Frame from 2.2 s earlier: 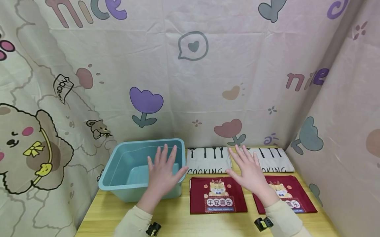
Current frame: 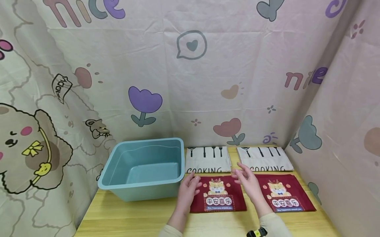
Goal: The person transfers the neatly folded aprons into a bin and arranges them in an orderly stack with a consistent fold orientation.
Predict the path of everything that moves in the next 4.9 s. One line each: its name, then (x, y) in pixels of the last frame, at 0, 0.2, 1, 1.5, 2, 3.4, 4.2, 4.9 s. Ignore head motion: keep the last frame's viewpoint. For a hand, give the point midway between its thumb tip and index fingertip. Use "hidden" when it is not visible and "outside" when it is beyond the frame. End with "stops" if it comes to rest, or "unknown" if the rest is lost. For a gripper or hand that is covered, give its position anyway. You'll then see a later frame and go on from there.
folded red apron with cartoon print: (217, 194) (217, 194) (217, 194) (217, 194) (217, 194) (218, 194) (219, 195) (225, 191)
left hand: (192, 175) (193, 177) (192, 185) (193, 187) (192, 188) (189, 190) (188, 191) (193, 188)
right hand: (234, 168) (235, 170) (236, 178) (239, 183) (239, 187) (239, 187) (239, 189) (246, 185)

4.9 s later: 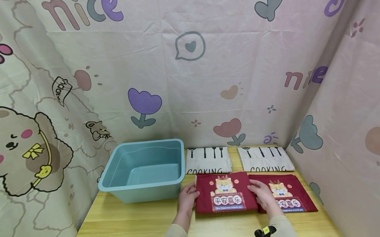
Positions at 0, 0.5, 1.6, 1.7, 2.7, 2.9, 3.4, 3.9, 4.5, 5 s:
folded red apron with cartoon print: (225, 192) (228, 188) (233, 179) (234, 178) (224, 168) (220, 167) (211, 167) (203, 167) (191, 169) (182, 169)
left hand: (193, 189) (194, 185) (197, 175) (197, 174) (186, 163) (182, 162) (172, 162) (164, 162) (154, 166) (144, 165)
right hand: (247, 185) (250, 181) (256, 172) (257, 170) (249, 160) (246, 159) (238, 158) (229, 159) (217, 162) (207, 161)

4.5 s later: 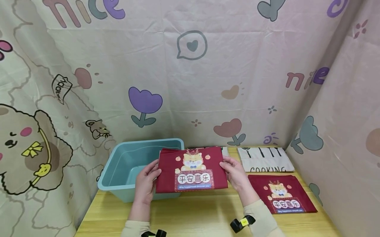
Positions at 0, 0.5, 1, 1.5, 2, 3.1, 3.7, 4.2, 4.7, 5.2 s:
folded red apron with cartoon print: (192, 169) (182, 168) (173, 167) (166, 164) (161, 162) (151, 161) (148, 161) (146, 161) (144, 161) (153, 179)
left hand: (154, 165) (144, 164) (136, 162) (129, 160) (125, 158) (116, 156) (113, 158) (112, 159) (109, 159) (104, 160)
right hand: (218, 162) (208, 161) (199, 158) (192, 155) (187, 152) (176, 149) (172, 150) stops

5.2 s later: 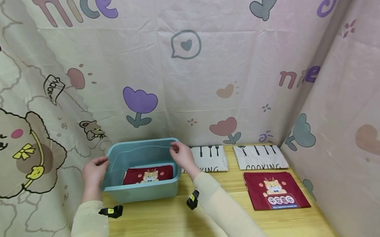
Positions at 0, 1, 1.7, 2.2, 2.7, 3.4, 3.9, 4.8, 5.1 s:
left hand: (99, 161) (112, 159) (126, 160) (140, 162) (152, 166) (170, 170) (179, 171) (198, 175) (199, 176)
right hand: (166, 148) (167, 154) (174, 157) (183, 157) (193, 160) (209, 165) (215, 168) (230, 169) (236, 171)

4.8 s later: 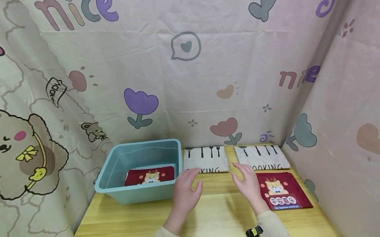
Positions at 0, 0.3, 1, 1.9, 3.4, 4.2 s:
folded red apron with cartoon print: (277, 191) (277, 191) (277, 191) (277, 191) (269, 192) (253, 193)
left hand: (199, 176) (200, 177) (203, 182) (207, 187) (221, 191) (217, 190)
right hand: (231, 170) (237, 171) (256, 176) (270, 186) (261, 194) (244, 195)

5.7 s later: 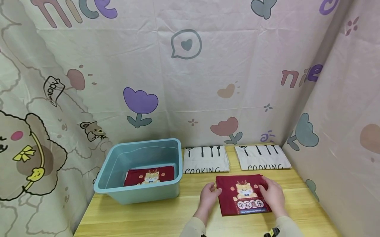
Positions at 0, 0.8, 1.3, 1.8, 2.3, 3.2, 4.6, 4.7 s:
folded red apron with cartoon print: (245, 195) (246, 194) (246, 194) (246, 195) (245, 195) (241, 193) (237, 182) (236, 181)
left hand: (215, 187) (216, 191) (215, 191) (215, 190) (215, 191) (211, 190) (205, 179) (204, 178)
right hand: (260, 184) (267, 187) (268, 188) (268, 190) (267, 190) (262, 186) (260, 175) (260, 175)

